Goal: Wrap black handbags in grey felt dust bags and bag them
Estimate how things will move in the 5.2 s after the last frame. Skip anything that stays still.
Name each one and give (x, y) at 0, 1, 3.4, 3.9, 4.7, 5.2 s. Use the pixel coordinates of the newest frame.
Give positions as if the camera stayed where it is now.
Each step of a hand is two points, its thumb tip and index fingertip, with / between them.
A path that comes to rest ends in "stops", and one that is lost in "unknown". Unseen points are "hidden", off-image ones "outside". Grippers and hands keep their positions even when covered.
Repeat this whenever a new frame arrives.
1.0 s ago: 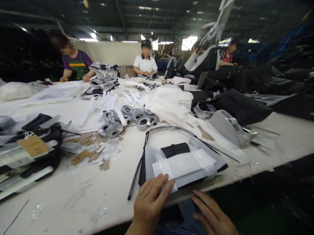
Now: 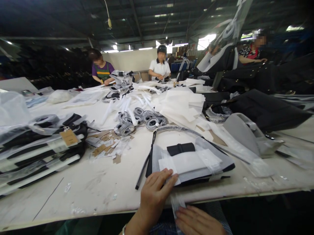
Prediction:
black handbag with grey and white wrapping: (186, 163) (180, 160) hidden hidden (181, 162) (180, 166)
piece of clear tape: hidden hidden (285, 151) (284, 151) (191, 170) (168, 165)
left hand: (170, 182)/(177, 176) (165, 187)/(170, 181) unknown
right hand: (186, 230)/(175, 223) (171, 166)/(169, 171) outside/(295, 150) (289, 154)/(284, 157) (193, 174)/(193, 175) (171, 167)/(172, 163)

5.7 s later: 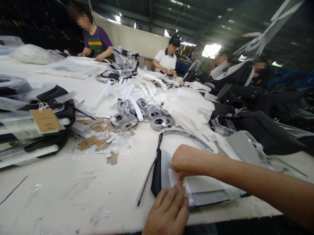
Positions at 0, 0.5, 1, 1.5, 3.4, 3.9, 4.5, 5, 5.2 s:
black handbag with grey and white wrapping: (197, 183) (197, 179) (200, 182) (198, 180) (204, 179) outside outside outside outside
piece of clear tape: (179, 181) (176, 175) (177, 172) (176, 171) hidden hidden hidden hidden hidden
left hand: (184, 209)/(189, 201) (185, 208)/(188, 198) (188, 211)/(190, 198) (184, 210)/(190, 199) (203, 198)/(188, 160) outside/(264, 163) (248, 194)/(222, 203) (272, 179)/(245, 178) (268, 181)/(245, 184)
right hand: (178, 178)/(181, 172) (173, 171)/(175, 158) (178, 179)/(165, 149) (171, 154)/(167, 155) (249, 188)/(221, 163) unknown

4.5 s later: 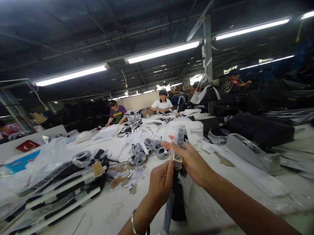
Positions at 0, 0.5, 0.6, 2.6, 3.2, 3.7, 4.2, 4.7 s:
black handbag with grey and white wrapping: (179, 193) (174, 188) (174, 186) (156, 158) (152, 166) (156, 188) (158, 197) (162, 197)
coiled black strap in plastic wrap: hidden hidden hidden hidden (184, 151) (159, 156) (158, 151) (157, 154)
left hand: (174, 163)/(177, 177) (170, 152)/(178, 159) (171, 154)/(179, 162) (150, 144)/(150, 158) (145, 147)/(149, 158) (149, 143)/(150, 150) (154, 145)/(150, 147) (153, 147)/(154, 150)
right hand: (172, 141)/(167, 139) (175, 140)/(168, 148) (174, 139)/(167, 144) unknown

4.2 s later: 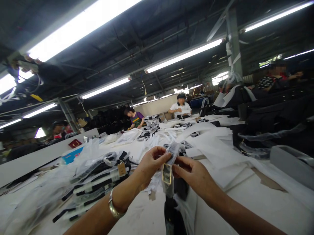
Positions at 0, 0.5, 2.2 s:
black handbag with grey and white wrapping: (179, 208) (183, 209) (174, 191)
coiled black strap in plastic wrap: (178, 159) (177, 162) (171, 157)
small brown cardboard piece: (268, 181) (268, 181) (254, 169)
right hand: (171, 166)/(167, 161) (182, 168)/(186, 168) (261, 168)/(258, 170)

